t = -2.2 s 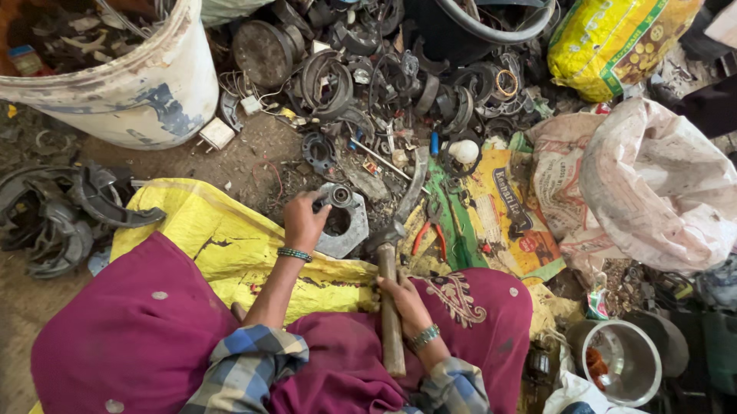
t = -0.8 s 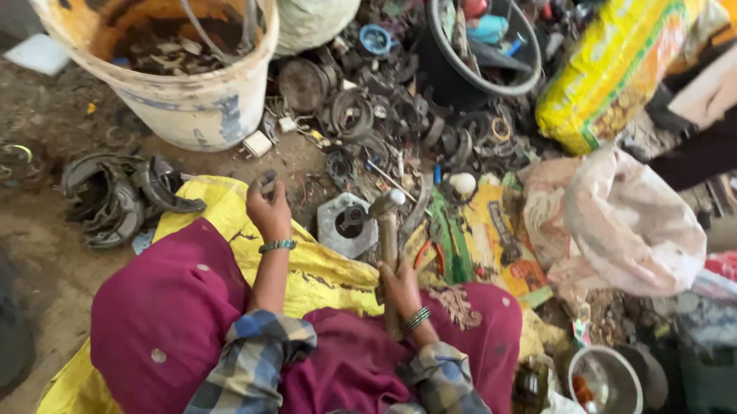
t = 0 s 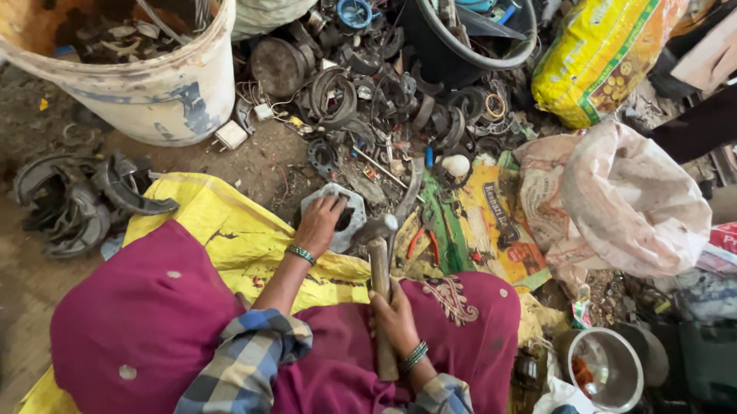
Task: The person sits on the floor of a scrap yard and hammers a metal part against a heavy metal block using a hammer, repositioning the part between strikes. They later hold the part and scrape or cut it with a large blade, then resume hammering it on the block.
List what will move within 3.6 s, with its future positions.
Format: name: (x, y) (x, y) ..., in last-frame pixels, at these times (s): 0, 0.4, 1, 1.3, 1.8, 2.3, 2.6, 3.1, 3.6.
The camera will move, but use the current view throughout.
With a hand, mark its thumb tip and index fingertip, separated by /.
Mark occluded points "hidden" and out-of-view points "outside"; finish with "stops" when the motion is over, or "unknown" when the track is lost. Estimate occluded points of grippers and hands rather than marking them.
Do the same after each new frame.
wooden-handled hammer: (380, 270) (376, 264) (375, 258) (501, 186) (407, 213) (396, 207) (412, 200) (399, 206) (404, 213)
small round metal part with bushing: (337, 195) (336, 192) (295, 174) (295, 174) (295, 174) (309, 177) (317, 187) (322, 186) (339, 192)
small dark magnet-like piece: (300, 190) (325, 193) (271, 183) (276, 182) (279, 183) (290, 186) (299, 188) (305, 191) (323, 201)
left hand: (335, 211)/(348, 193) (333, 196)/(328, 182) (287, 170)/(277, 163) (293, 169)/(285, 163) (297, 169)/(290, 162) (305, 175)/(300, 170) (318, 183)/(312, 175) (324, 188)/(316, 181) (337, 197)/(328, 187)
right hand: (373, 291)/(380, 275) (367, 292)/(375, 280) (357, 253)/(361, 251) (466, 182)/(473, 182) (388, 195)/(396, 194) (380, 189)/(389, 188) (399, 188)/(405, 188) (383, 194)/(393, 192) (376, 207)/(392, 205)

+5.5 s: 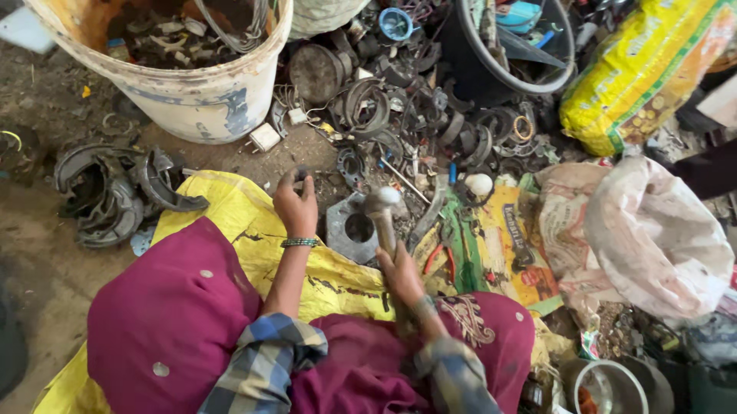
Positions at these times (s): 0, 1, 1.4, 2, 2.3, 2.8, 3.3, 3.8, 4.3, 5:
wooden-handled hammer: (387, 239) (427, 265) (406, 273) (405, 271) (485, 248) (380, 232) (533, 212) (382, 227) (631, 209) (408, 269)
small dark magnet-like piece: (299, 181) hidden hidden (333, 194) (290, 182) (278, 183) (276, 183) (273, 189) (278, 180) (326, 191)
left hand: (310, 176)/(304, 169) (355, 220)/(367, 210) (361, 210)/(363, 200) (338, 195)/(343, 184) (302, 176)/(297, 166) (288, 171)/(278, 160) (287, 173)/(278, 164) (285, 178)/(274, 168) (289, 173)/(279, 164) (340, 189)/(329, 177)
right hand: (379, 249)/(387, 250) (417, 279)/(416, 279) (401, 276)/(399, 281) (395, 280)/(397, 277) (466, 269)/(473, 258) (380, 242)/(392, 241) (507, 238)/(504, 223) (375, 240)/(381, 245) (625, 228)/(613, 190) (409, 269)/(403, 280)

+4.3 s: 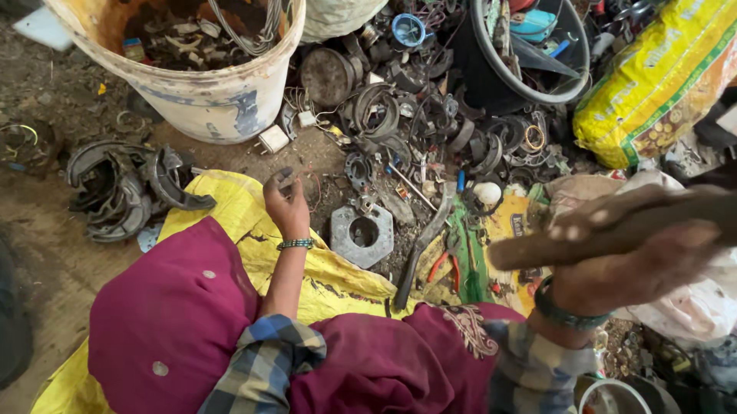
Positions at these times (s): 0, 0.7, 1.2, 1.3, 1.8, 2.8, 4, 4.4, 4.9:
wooden-handled hammer: (645, 228) (413, 276) (409, 279) (410, 279) (412, 286) stops
small round metal part with bushing: (365, 206) (365, 206) (365, 202) (373, 203) (361, 210) (361, 210) (361, 210) (363, 209) (382, 236)
small dark magnet-like piece: (286, 183) (332, 195) (354, 207) (357, 207) (372, 227) (338, 236) hidden hidden (374, 237)
left hand: (297, 175)/(287, 166) (347, 194)/(336, 181) (372, 210)/(367, 194) (376, 207)/(376, 198) (395, 227)/(394, 239) (353, 241)/(349, 228) (274, 311)/(264, 285) (361, 230)/(359, 212) (389, 250)/(385, 228)
right hand: (638, 248)/(626, 208) (413, 276)/(407, 288) (405, 274)/(426, 262) (411, 268)/(430, 255) (425, 264)/(430, 254) (694, 296)/(689, 273) (424, 293)/(426, 280) (421, 287)/(423, 277) (423, 278)/(422, 265)

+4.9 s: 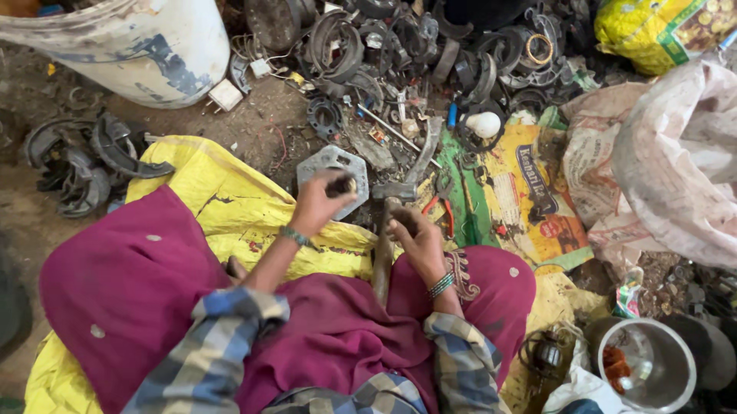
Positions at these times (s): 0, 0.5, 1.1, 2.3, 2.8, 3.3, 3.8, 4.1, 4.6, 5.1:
small round metal part with bushing: (350, 184) (383, 223) (375, 218) hidden hidden hidden hidden hidden hidden hidden
small dark magnet-like piece: (337, 185) (370, 224) (358, 222) (297, 187) (297, 188) (300, 189) (301, 189) (301, 187) (296, 177) (302, 177)
left hand: (355, 197)/(349, 175) (385, 237)/(385, 214) (373, 224)/(382, 210) (319, 192)/(308, 166) (314, 194)/(308, 175) (319, 196)/(313, 179) (317, 195)/(311, 178) (317, 192)/(309, 176) (309, 180)/(304, 165) (317, 182)/(312, 168)
right hand: (393, 223)/(393, 210) (402, 229)/(394, 211) (415, 228)/(417, 195) (399, 229)/(402, 220) (410, 239)/(409, 231) (455, 207)/(482, 187) (399, 239)/(408, 220) (400, 241)/(407, 222) (463, 185)/(461, 171) (471, 157)/(473, 140)

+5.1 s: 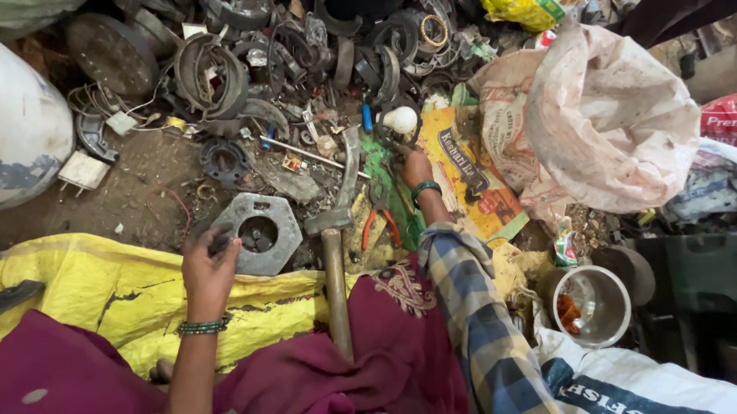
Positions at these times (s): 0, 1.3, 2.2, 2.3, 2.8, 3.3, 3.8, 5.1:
small dark magnet-like piece: (218, 243) (218, 245) (225, 242) (225, 241) (220, 238) (206, 235) (195, 229) hidden
dark notched metal ring: (223, 162) (223, 162) (223, 162) (223, 162) (223, 162) (223, 162) (230, 155) (220, 180)
curved dark metal fragment: (397, 147) (419, 135) (402, 154) (396, 156) (380, 174) hidden hidden hidden
left hand: (237, 242)/(226, 227) (237, 244)/(224, 230) (242, 241)/(230, 228) (242, 241)/(230, 227) (240, 236)/(228, 221) (224, 229)/(206, 220) (211, 223)/(202, 213) outside
right hand: (397, 159)/(394, 143) (433, 140)/(433, 122) (396, 151)/(392, 147) (388, 158)/(386, 153) (377, 180)/(374, 171) (287, 201)/(275, 182) (227, 191)/(225, 166) (201, 209)/(201, 179)

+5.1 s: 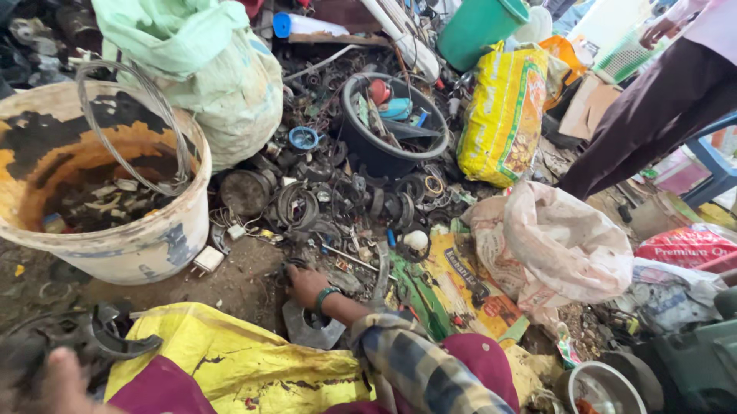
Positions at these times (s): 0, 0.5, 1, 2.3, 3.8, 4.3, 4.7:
small dark magnet-like piece: hidden outside outside (244, 305) (258, 298) stops
dark notched metal ring: (295, 271) (259, 322) hidden hidden hidden hidden hidden
left hand: (34, 344)/(3, 336) outside outside (258, 301)/(246, 290) (274, 294)/(262, 284) stops
right hand: (284, 288)/(288, 267) (253, 331)/(249, 313) (10, 49)/outside (391, 327)/(391, 305) (389, 315)/(390, 306) (393, 316)/(390, 308) (374, 290)/(371, 275)

